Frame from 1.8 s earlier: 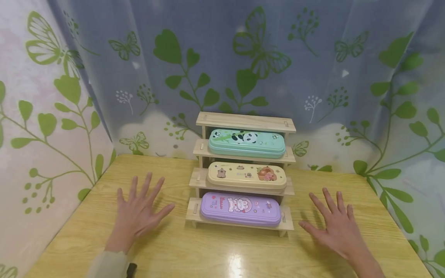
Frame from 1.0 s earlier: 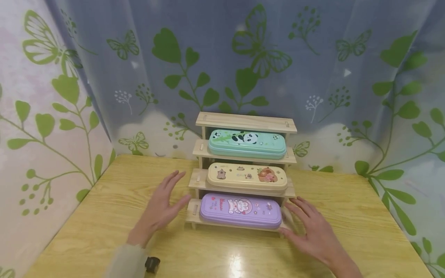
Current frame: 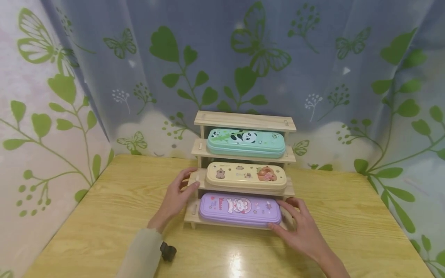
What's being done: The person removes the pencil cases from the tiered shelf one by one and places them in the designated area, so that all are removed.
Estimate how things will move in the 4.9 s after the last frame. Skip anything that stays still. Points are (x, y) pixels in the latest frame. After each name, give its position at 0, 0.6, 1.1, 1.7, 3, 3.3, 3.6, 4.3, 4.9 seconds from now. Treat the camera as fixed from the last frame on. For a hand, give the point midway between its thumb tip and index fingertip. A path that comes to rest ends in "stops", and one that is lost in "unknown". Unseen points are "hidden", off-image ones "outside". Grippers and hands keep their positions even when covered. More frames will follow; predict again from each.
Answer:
purple pencil case with bunny: (240, 209) (241, 212) (244, 213) (258, 216) (311, 220) (324, 221) (340, 221) (343, 202) (322, 192)
right hand: (270, 209) (270, 217) (269, 217) (283, 217) (338, 220) (351, 221) (367, 223) (363, 208) (335, 203)

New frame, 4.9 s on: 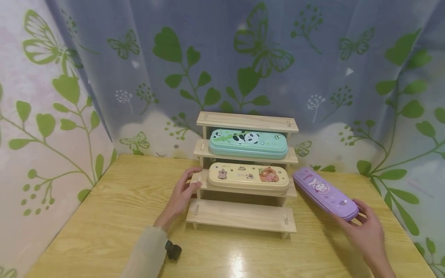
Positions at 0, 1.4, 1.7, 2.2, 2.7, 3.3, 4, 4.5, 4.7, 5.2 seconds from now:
purple pencil case with bunny: (324, 193) (314, 201) stops
cream pencil case with bears: (248, 177) (248, 177) (248, 177) (248, 177) (248, 177) (248, 177) (258, 185) (272, 189) (280, 191) (305, 194)
right hand: (337, 204) (319, 203) (308, 196) (294, 186) (281, 180) (275, 179) (281, 187) (296, 192) (304, 196) (328, 201)

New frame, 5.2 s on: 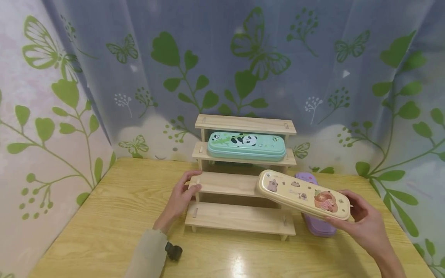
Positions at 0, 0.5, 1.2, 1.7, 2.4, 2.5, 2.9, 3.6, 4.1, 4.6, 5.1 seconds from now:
cream pencil case with bears: (303, 195) (329, 198) (354, 193) (358, 195) (352, 199) (350, 199) (343, 202) stops
right hand: (327, 202) (352, 206) (372, 207) (372, 205) (365, 208) (362, 209) (351, 218) (343, 197) (317, 174) (292, 158) (278, 150)

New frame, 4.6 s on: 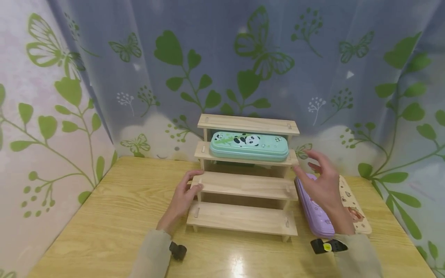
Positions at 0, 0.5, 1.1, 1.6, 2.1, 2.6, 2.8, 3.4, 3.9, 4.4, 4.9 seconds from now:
mint green pencil case with panda: (250, 146) (250, 146) (249, 146) (245, 148) (246, 148) (261, 156) (269, 159) (303, 162) (332, 165) (358, 173) (377, 187)
right hand: (295, 158) (281, 150) (277, 149) (274, 149) (273, 156) (284, 165) (292, 170) (324, 179) (350, 186) (372, 194) (387, 202)

